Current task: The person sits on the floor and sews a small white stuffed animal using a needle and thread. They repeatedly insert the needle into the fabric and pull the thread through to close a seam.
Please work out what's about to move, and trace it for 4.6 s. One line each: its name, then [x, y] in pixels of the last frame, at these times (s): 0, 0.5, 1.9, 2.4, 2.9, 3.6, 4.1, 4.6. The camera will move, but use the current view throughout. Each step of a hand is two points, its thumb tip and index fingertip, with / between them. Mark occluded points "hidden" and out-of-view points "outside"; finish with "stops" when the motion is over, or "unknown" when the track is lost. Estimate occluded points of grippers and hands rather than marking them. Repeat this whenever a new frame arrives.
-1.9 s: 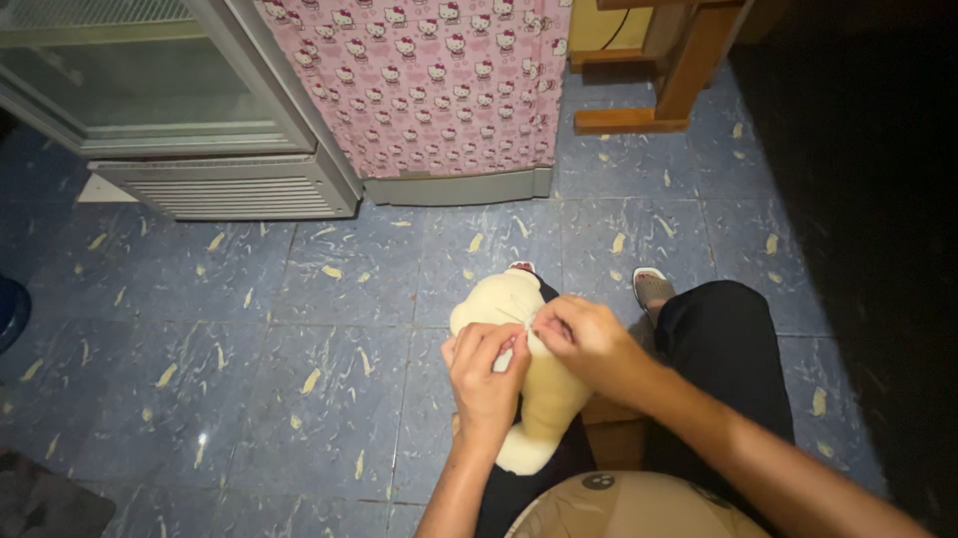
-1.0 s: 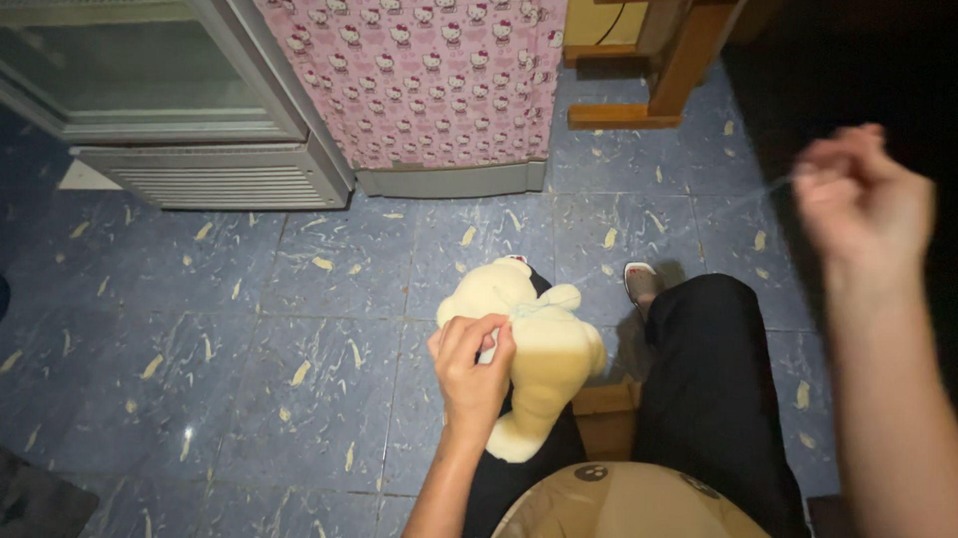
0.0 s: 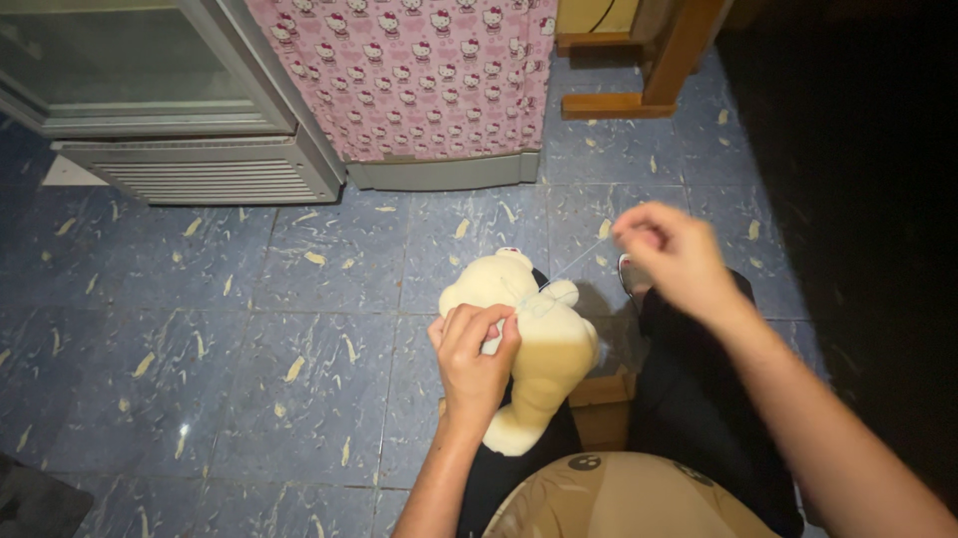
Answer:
sewing needle with light blue thread: [615, 230] [773, 197] [561, 294] [546, 307] [817, 267] [926, 210] [882, 188] [565, 312]
right hand: [623, 238]/[618, 232] [771, 205]/[768, 198] [569, 304]/[569, 294] [550, 311]/[548, 308] [843, 268]/[843, 307] [932, 223]/[921, 253] [902, 211]/[899, 245] [580, 318]/[570, 306]

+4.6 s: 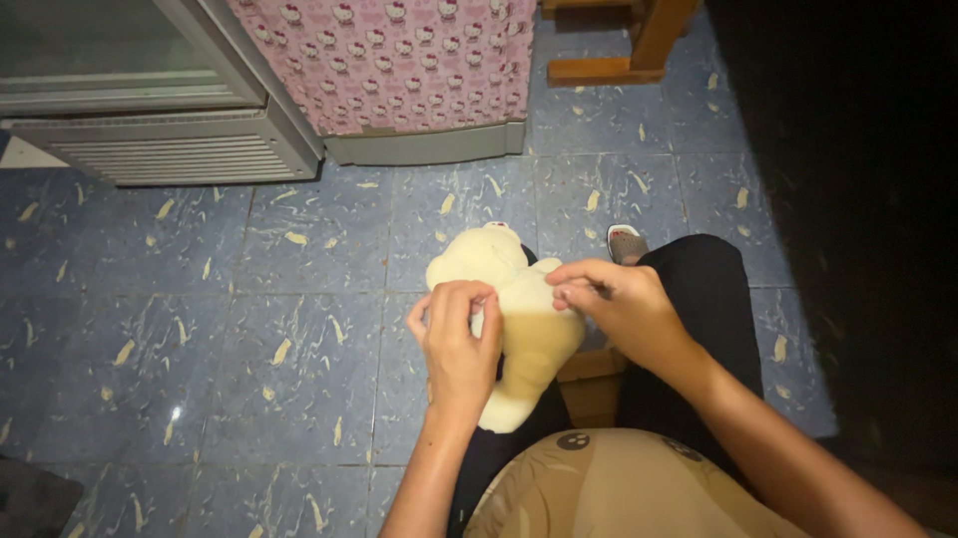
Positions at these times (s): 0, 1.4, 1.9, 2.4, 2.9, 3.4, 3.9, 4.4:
sewing needle with light blue thread: [551, 284] [524, 285] [518, 286] [517, 283] [525, 281] [522, 279] [522, 282] [510, 285]
left hand: [496, 299]/[490, 294] [505, 290]/[500, 290] [509, 291]/[505, 290] [513, 296]/[508, 289] [510, 299]/[497, 291] [492, 316]/[500, 287] [481, 343]/[512, 295] [496, 302]/[488, 286]
right hand: [566, 290]/[556, 278] [533, 287]/[536, 285] [527, 286]/[530, 283] [528, 282]/[529, 276] [542, 279]/[537, 274] [538, 282]/[534, 276] [538, 286]/[534, 280] [532, 286]/[526, 283]

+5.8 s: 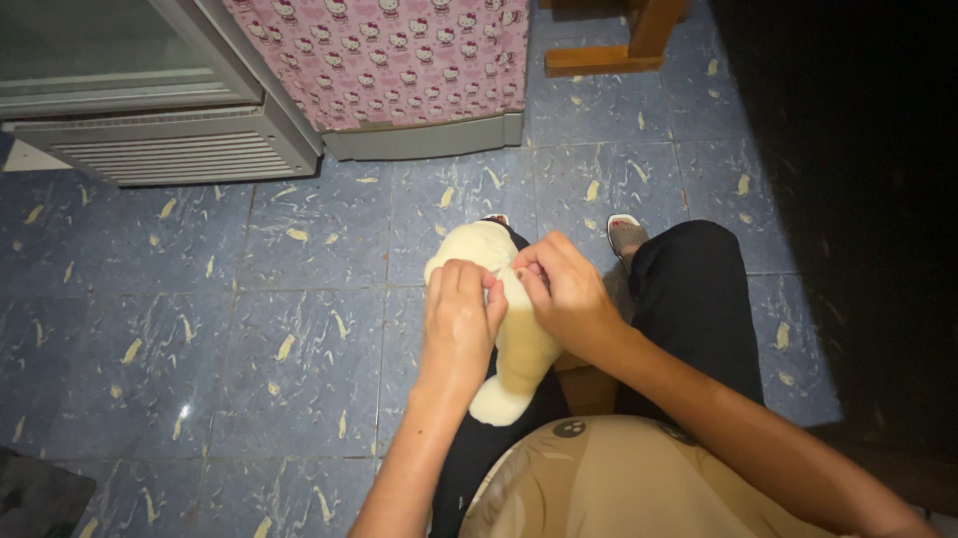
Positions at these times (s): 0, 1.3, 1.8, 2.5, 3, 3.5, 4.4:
sewing needle with light blue thread: [510, 267] [509, 267] [504, 266] [502, 267] [499, 272] [503, 267] [488, 277]
right hand: [525, 270]/[524, 266] [523, 271]/[522, 264] [522, 270]/[515, 262] [515, 260]/[507, 260] [511, 267]/[504, 268] [521, 260]/[510, 258] [516, 298]/[498, 285]

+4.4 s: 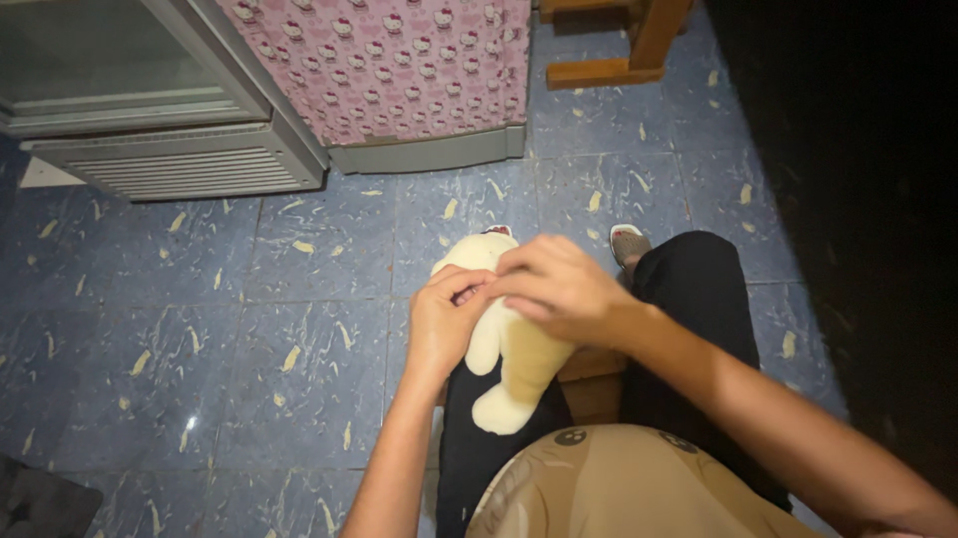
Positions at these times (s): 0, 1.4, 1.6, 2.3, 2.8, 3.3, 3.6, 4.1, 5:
sewing needle with light blue thread: [488, 287] [532, 266] [697, 182] [517, 273] [529, 300] [534, 235] [541, 229] [516, 291] [505, 295]
right hand: [516, 308]/[498, 295] [540, 264]/[541, 262] [714, 193]/[714, 185] [522, 283]/[522, 267] [533, 309]/[532, 311] [542, 242]/[539, 239] [558, 227]/[544, 221] [530, 295]/[537, 288] [516, 299]/[525, 291]

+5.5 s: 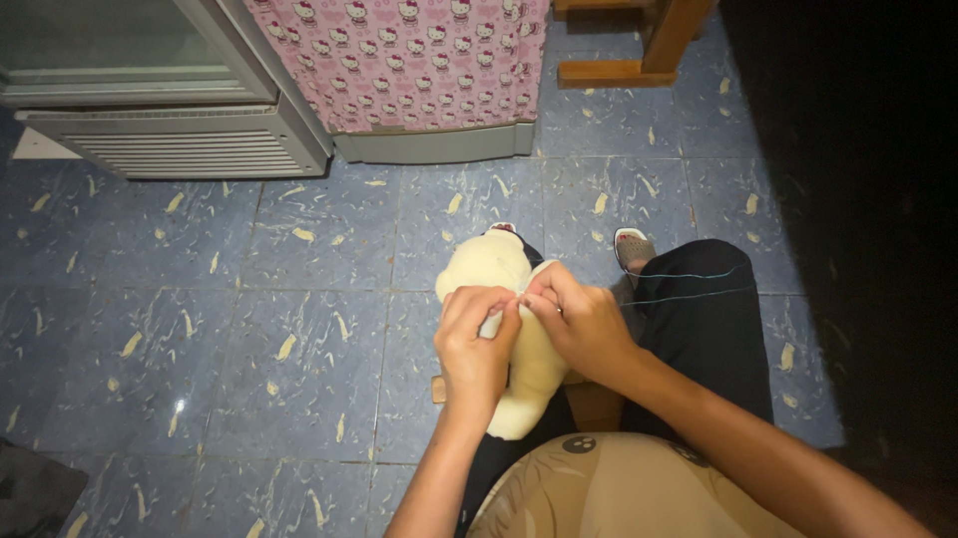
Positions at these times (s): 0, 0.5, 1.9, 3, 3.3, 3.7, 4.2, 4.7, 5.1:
sewing needle with light blue thread: [521, 297] [530, 287] [522, 291] [536, 277] [536, 278] [526, 288] [530, 281] [535, 290] [542, 285]
right hand: [530, 295]/[538, 289] [545, 286]/[542, 284] [539, 284]/[527, 283] [560, 284]/[548, 269] [570, 280]/[545, 272] [548, 283]/[533, 280] [545, 284]/[533, 274] [547, 286]/[544, 283] [558, 280]/[555, 274]

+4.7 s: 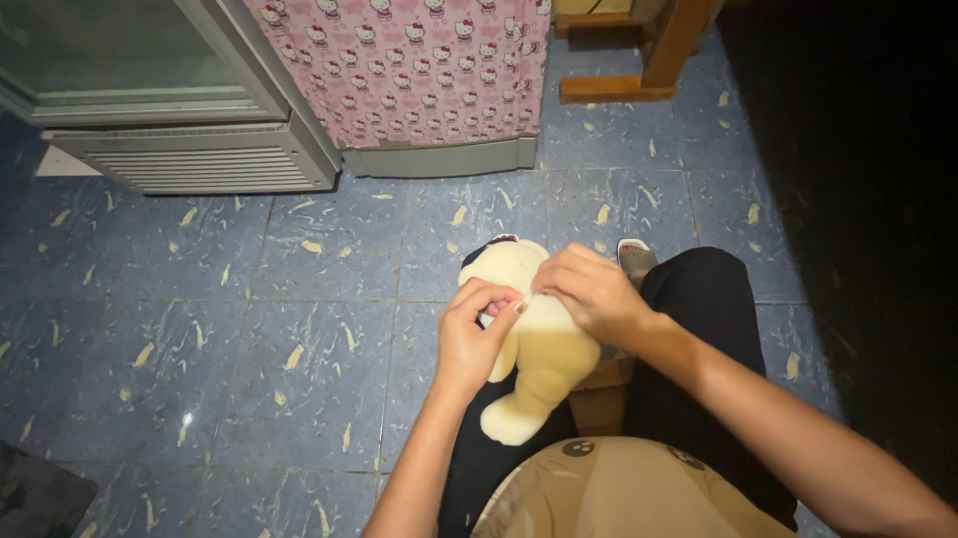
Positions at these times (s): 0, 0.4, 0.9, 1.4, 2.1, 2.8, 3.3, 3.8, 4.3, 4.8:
cream-white stuffed animal: [528, 330] [531, 332] [505, 303] [515, 316] stops
sewing needle with light blue thread: [531, 294] [538, 290] [505, 278] [493, 292] [523, 295] [544, 285] [597, 277] [614, 252] [779, 198] [533, 281]
left hand: [519, 307]/[515, 300] [523, 307]/[519, 300] [493, 285]/[489, 278] [503, 296]/[498, 281] [496, 289]/[491, 286] [509, 295]/[502, 292] [506, 297]/[499, 292] [503, 297]/[496, 292] [506, 292]/[498, 289] [511, 292]/[503, 288]
right hand: [543, 291]/[540, 287] [553, 285]/[551, 279] [556, 258]/[555, 231] [505, 302]/[495, 296] [552, 284]/[547, 269] [552, 293]/[553, 280] [599, 278]/[600, 276] [619, 260]/[615, 251] [783, 214]/[796, 194] [542, 287]/[546, 278]

